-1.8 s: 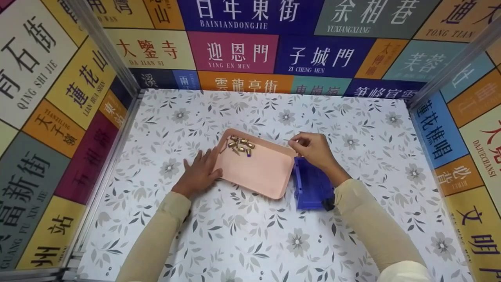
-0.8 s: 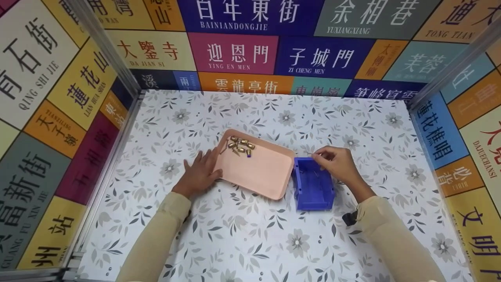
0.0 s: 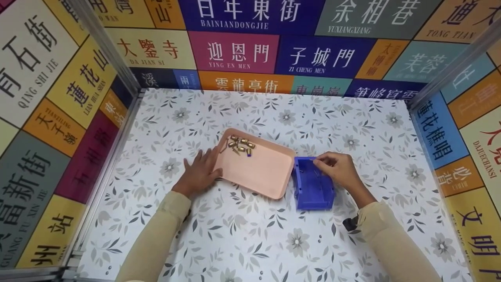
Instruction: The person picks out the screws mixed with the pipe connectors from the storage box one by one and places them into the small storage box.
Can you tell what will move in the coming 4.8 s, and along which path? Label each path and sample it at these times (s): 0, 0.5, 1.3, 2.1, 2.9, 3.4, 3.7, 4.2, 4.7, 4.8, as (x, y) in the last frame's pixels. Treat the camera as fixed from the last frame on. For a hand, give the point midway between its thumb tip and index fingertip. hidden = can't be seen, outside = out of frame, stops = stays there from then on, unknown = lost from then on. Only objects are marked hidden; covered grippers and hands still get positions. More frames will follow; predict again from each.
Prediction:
right hand: (318, 158) (319, 159) (315, 158) (286, 149) (264, 141) (254, 137) (250, 135) (243, 138) (240, 142) (239, 142)

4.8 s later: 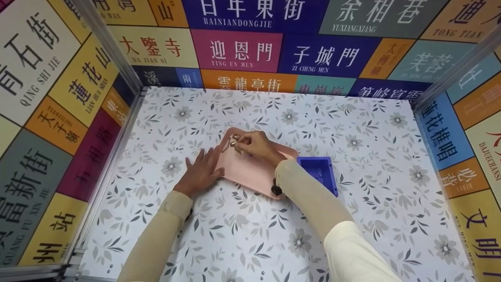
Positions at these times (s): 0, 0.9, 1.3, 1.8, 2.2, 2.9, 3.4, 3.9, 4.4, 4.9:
small metal screw: (239, 150) hidden hidden hidden (238, 150) (239, 148) (241, 144) (249, 141) (258, 142) (275, 142)
right hand: (242, 141) (239, 144) (240, 145) (243, 146) (246, 147) (246, 146) (249, 141) (258, 138) (264, 138) (280, 139)

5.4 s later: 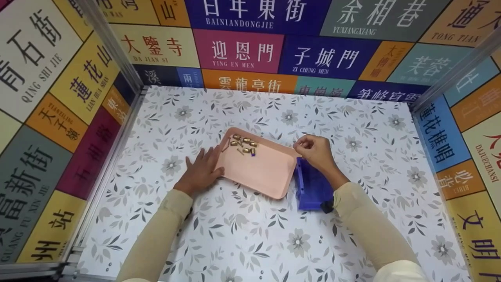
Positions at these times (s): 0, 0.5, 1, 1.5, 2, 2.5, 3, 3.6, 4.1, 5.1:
small metal screw: (296, 144) (307, 148) (315, 153) (316, 157) (316, 158) (317, 158) (317, 159) hidden hidden hidden
right hand: (299, 142) (312, 148) (319, 152) (321, 155) (321, 157) (321, 157) (321, 157) (313, 155) (298, 148) (269, 142)

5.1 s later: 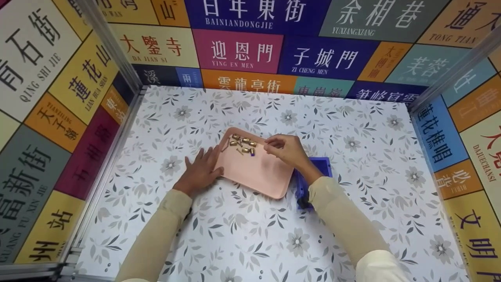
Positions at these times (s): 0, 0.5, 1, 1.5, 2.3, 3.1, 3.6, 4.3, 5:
small metal screw: (240, 151) (240, 151) (240, 151) (240, 151) hidden (240, 150) (241, 149) (244, 147) (255, 143)
right hand: (269, 142) (259, 139) (252, 138) (248, 141) (245, 145) (248, 146) (250, 148) (252, 143) (260, 138)

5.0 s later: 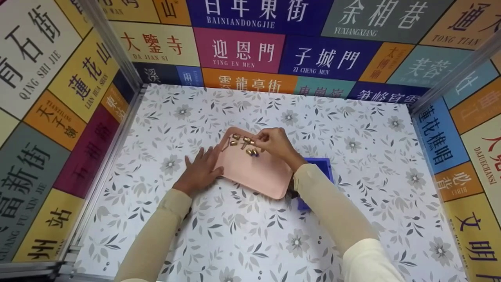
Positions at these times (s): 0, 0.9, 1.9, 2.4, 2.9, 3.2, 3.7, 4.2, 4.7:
small metal screw: (255, 143) (294, 147) (319, 163) (320, 165) (320, 165) (320, 165) hidden hidden hidden
right hand: (261, 138) (297, 144) (323, 161) (324, 163) (324, 163) (324, 163) (314, 161) (296, 156) (279, 147)

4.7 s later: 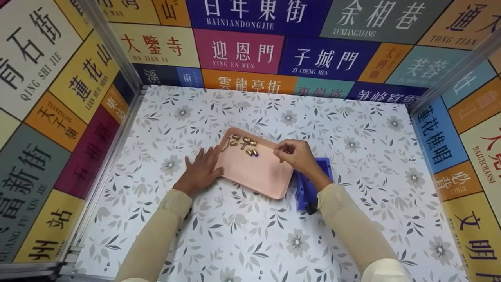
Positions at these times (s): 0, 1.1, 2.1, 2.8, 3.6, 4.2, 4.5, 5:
right hand: (279, 147) (254, 140) (248, 141) (247, 141) (249, 144) stops

